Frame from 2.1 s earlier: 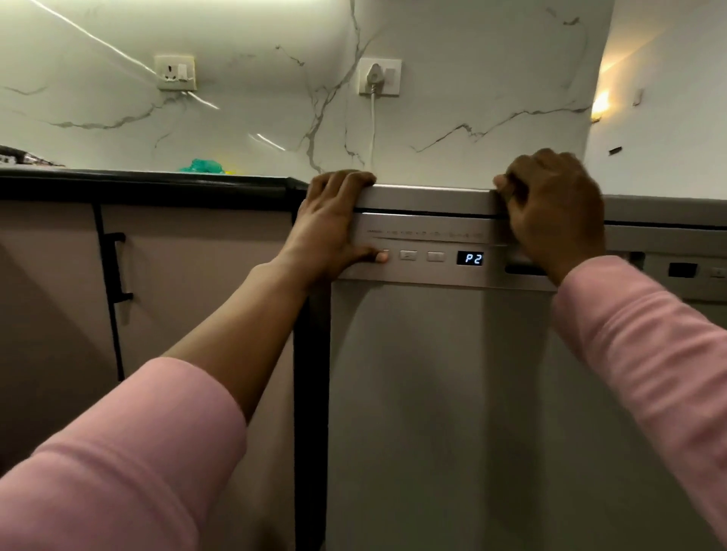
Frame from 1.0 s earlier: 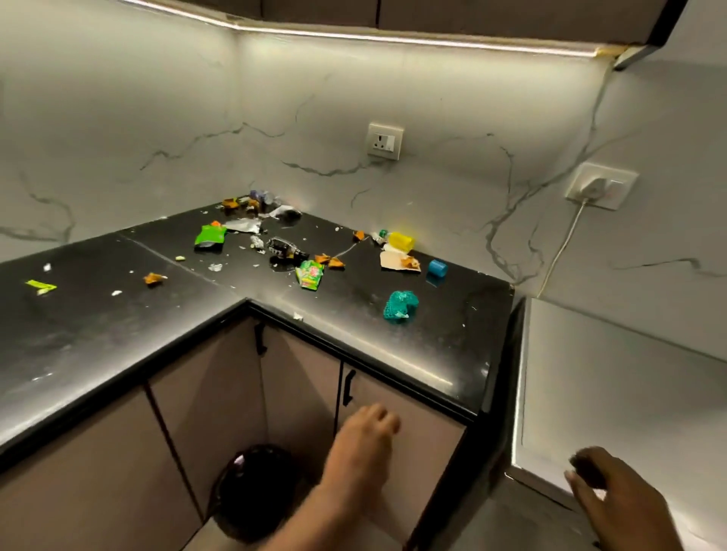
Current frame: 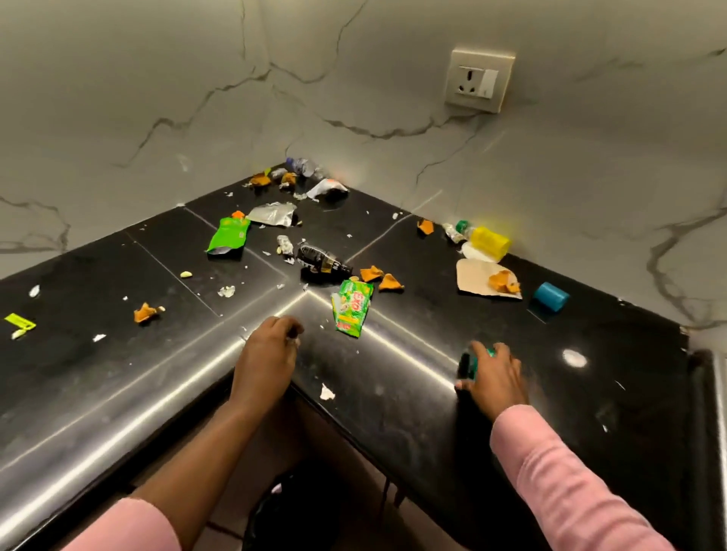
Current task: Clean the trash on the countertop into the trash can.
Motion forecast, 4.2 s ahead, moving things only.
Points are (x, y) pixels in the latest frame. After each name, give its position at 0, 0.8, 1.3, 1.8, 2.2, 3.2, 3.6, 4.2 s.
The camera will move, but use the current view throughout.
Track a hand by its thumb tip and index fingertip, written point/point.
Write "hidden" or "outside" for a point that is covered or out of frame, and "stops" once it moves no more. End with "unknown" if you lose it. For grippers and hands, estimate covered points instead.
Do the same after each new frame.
crumpled teal wrapper: (473, 362) (409, 321) (420, 325) (545, 277) (537, 290) (317, 512) outside hidden
small dark bottle: (323, 261) (327, 266) (327, 245) (382, 218) (380, 230) (210, 509) (239, 547) hidden
small blue plastic cup: (551, 296) (551, 296) (551, 296) hidden hidden outside hidden hidden
left hand: (290, 343)/(302, 331) (318, 258)/(337, 241) (320, 258)/(324, 239) (395, 232)/(388, 205) (396, 240)/(383, 210) (231, 518)/(208, 482) (245, 546)/(227, 539) (222, 543)/(219, 524)
right hand: (458, 379)/(470, 350) (391, 316)/(406, 299) (401, 319)/(419, 304) (532, 277)/(544, 263) (537, 297)/(539, 278) (283, 526)/(305, 508) (280, 537)/(299, 515) (307, 502)/(301, 497)

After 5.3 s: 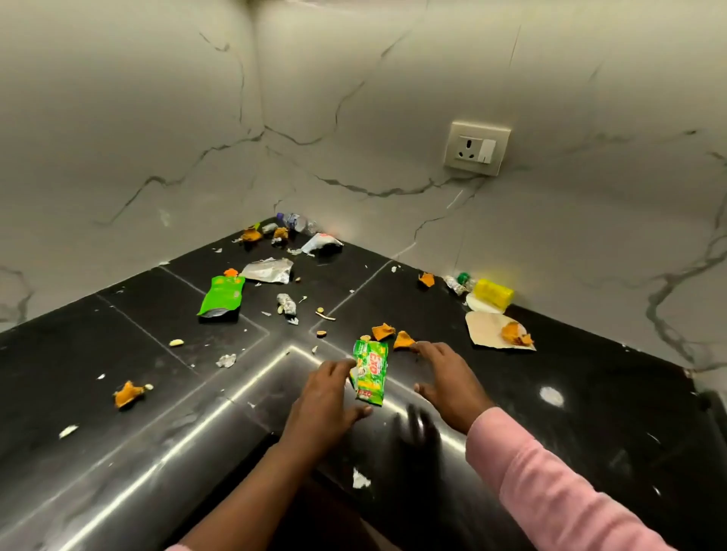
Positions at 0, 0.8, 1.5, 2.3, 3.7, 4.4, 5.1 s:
green Exo wrapper: (369, 370) (384, 337) (413, 295) (478, 293) (337, 398) outside outside
yellow bottle with green cap: (488, 292) (488, 292) (482, 281) (494, 325) (478, 377) outside hidden
brown cardboard piece: (494, 331) (494, 331) (494, 331) (484, 331) (445, 377) outside hidden
white paper disc: (480, 304) (480, 304) (480, 304) (498, 298) (435, 339) hidden hidden
orange peel chunk: (516, 334) (516, 334) (516, 334) hidden (454, 387) outside hidden
orange peel piece: (403, 340) (417, 296) hidden hidden hidden hidden hidden
left hand: (371, 408)/(355, 360) (381, 344)/(385, 329) (415, 305)/(412, 288) (474, 308)/(488, 293) (357, 396)/(351, 353) outside outside
right hand: (415, 386)/(409, 345) (424, 305)/(416, 296) (475, 290)/(483, 271) (493, 338)/(499, 310) (445, 365)/(468, 339) outside outside

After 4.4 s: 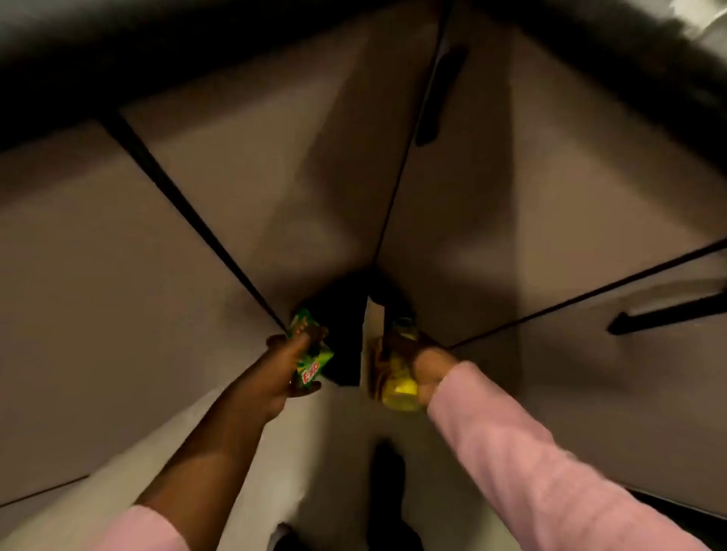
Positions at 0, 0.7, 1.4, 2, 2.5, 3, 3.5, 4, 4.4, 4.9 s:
green Exo wrapper: (308, 348) (336, 337) (331, 433) (331, 433) (331, 433) hidden hidden hidden hidden hidden
trash can with black liner: (344, 324) (344, 324) (341, 359) (342, 386) (344, 429) hidden hidden hidden hidden hidden
left hand: (324, 331)/(311, 336) (320, 339)/(312, 333) (316, 409)/(320, 397) unknown
right hand: (382, 338)/(387, 344) (367, 324)/(371, 324) (392, 415)/(373, 401) unknown

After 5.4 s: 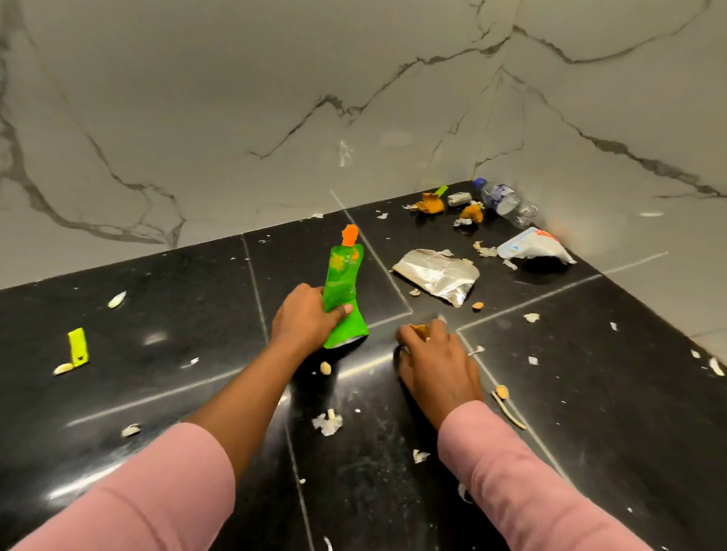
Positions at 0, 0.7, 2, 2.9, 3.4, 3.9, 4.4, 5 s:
green pouch with orange cap: (343, 293) (82, 308) (303, 262) (324, 289) (329, 301) outside outside outside
silver foil sheet: (437, 275) (437, 275) (423, 270) (413, 288) (431, 289) outside outside hidden
orange peel piece: hidden hidden hidden hidden (314, 364) outside outside hidden
crumpled foil roll: hidden (406, 349) hidden hidden (434, 346) outside outside hidden
left hand: (350, 304)/(336, 299) (81, 329)/(40, 341) (305, 271)/(281, 267) (328, 299)/(307, 299) (335, 301)/(331, 307) outside outside outside
right hand: (403, 347)/(403, 335) (392, 350)/(398, 335) (430, 285)/(437, 261) (431, 296)/(427, 287) (421, 320)/(428, 316) outside outside outside

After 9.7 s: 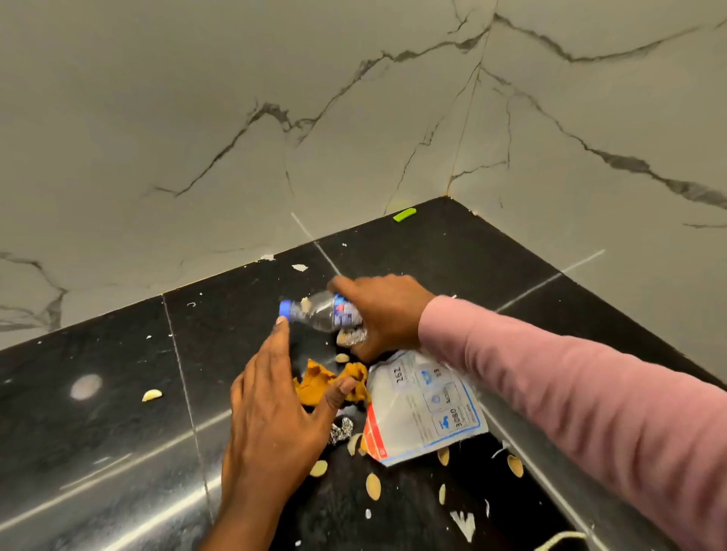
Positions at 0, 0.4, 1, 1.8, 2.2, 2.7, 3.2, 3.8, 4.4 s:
clear bottle with blue cap: (332, 311) (414, 383) (419, 420) hidden outside outside hidden hidden hidden
white printed packet: (420, 406) (465, 432) outside hidden outside outside outside hidden hidden
large orange peel: (315, 384) (343, 402) (335, 378) hidden outside outside hidden hidden hidden
left hand: (347, 378)/(286, 317) (368, 413)/(365, 366) (340, 380)/(326, 388) unknown
right hand: (344, 348)/(330, 285) (441, 444)/(400, 358) (424, 474)/(423, 393) unknown

